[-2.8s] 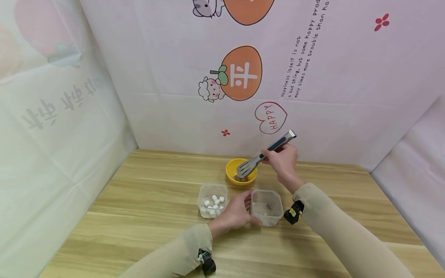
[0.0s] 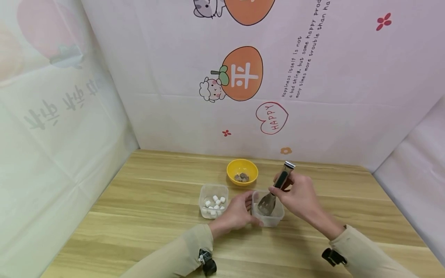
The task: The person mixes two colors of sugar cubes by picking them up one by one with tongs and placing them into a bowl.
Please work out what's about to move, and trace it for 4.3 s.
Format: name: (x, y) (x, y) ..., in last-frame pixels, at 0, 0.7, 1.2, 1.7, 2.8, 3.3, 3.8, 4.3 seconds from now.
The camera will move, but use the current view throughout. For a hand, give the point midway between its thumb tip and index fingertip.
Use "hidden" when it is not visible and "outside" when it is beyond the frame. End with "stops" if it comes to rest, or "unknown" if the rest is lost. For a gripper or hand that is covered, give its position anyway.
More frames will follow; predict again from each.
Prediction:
metal tongs with dark teal grip: (277, 188) (278, 188) (278, 187) (281, 186) (295, 169) (289, 162) (281, 156) (275, 153)
brown sugar cube: hidden hidden hidden hidden (262, 194) (255, 182) hidden hidden
right hand: (277, 187) (279, 186) (279, 186) (282, 184) (297, 164) (291, 157) (284, 150) (278, 148)

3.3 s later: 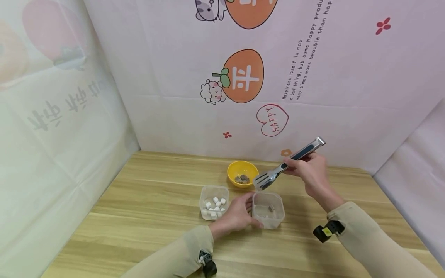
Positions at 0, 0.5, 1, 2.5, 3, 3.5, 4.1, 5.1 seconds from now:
metal tongs with dark teal grip: (289, 164) (281, 158) (275, 155) (290, 166) (291, 185) (284, 190) stops
right hand: (291, 159) (285, 152) (279, 149) (291, 161) (291, 183) (285, 190) stops

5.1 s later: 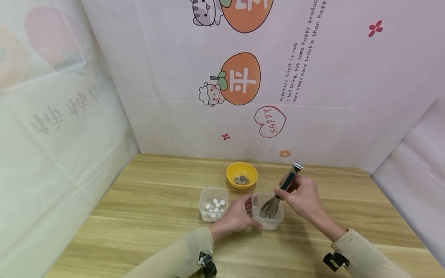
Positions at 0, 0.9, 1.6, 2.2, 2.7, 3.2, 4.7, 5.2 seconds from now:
metal tongs with dark teal grip: (282, 190) (289, 186) (295, 174) (288, 161) (276, 156) (267, 157) (288, 190) (284, 193)
brown sugar cube: hidden (264, 209) (263, 198) (255, 182) (247, 177) hidden hidden hidden
right hand: (282, 188) (290, 182) (296, 170) (289, 156) (278, 152) (271, 152) (287, 187) (283, 193)

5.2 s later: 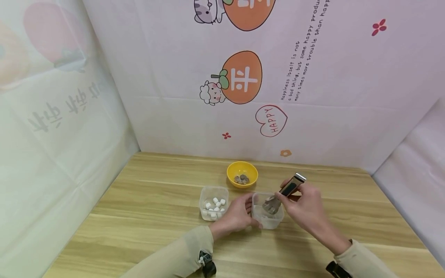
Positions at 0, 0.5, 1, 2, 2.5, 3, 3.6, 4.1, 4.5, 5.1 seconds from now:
metal tongs with dark teal grip: (284, 193) (285, 191) (283, 191) (284, 190) (292, 184) (297, 179) (295, 167) (283, 157) (275, 157) (282, 157)
brown sugar cube: hidden hidden hidden hidden (265, 207) (264, 202) (260, 187) (250, 177) hidden hidden
right hand: (284, 192) (284, 191) (283, 189) (284, 186) (294, 179) (300, 174) (298, 162) (286, 152) (279, 152) (285, 151)

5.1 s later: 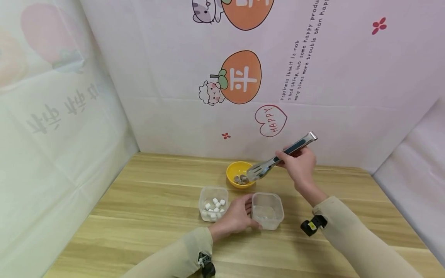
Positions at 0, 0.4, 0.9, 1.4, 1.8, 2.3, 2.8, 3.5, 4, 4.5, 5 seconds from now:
metal tongs with dark teal grip: (282, 157) (296, 168) (313, 185) (332, 199) (339, 211) (341, 227) (337, 238) (334, 241) (333, 243) (327, 241) (322, 235)
clear plastic container for brown sugar cubes: (268, 211) (268, 211) (268, 211) (269, 212) (273, 213) (279, 214) (282, 215) (284, 216) (290, 216) stops
left hand: (264, 211) (264, 210) (265, 211) (265, 211) (269, 212) (275, 213) (279, 215) (276, 212) (283, 214) (282, 210) (253, 196)
right hand: (284, 151) (297, 161) (315, 177) (331, 192) (338, 202) (341, 217) (337, 227) (335, 230) (334, 231) (329, 229) (322, 225)

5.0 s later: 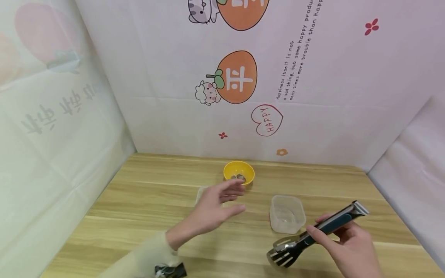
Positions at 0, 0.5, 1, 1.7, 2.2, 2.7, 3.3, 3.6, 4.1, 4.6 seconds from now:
metal tongs with dark teal grip: (317, 232) (307, 230) (304, 228) (299, 224) (295, 220) (283, 206) (255, 183) (241, 177) (228, 182) (225, 185)
clear plastic container of white sugar cubes: (203, 195) (203, 195) (203, 195) (209, 204) stops
left hand: (250, 195) (206, 192) (206, 201) (209, 200) (210, 202) stops
right hand: (317, 222) (307, 218) (304, 217) (299, 213) (296, 209) (285, 198) (256, 178) (241, 173) (228, 179) (224, 183)

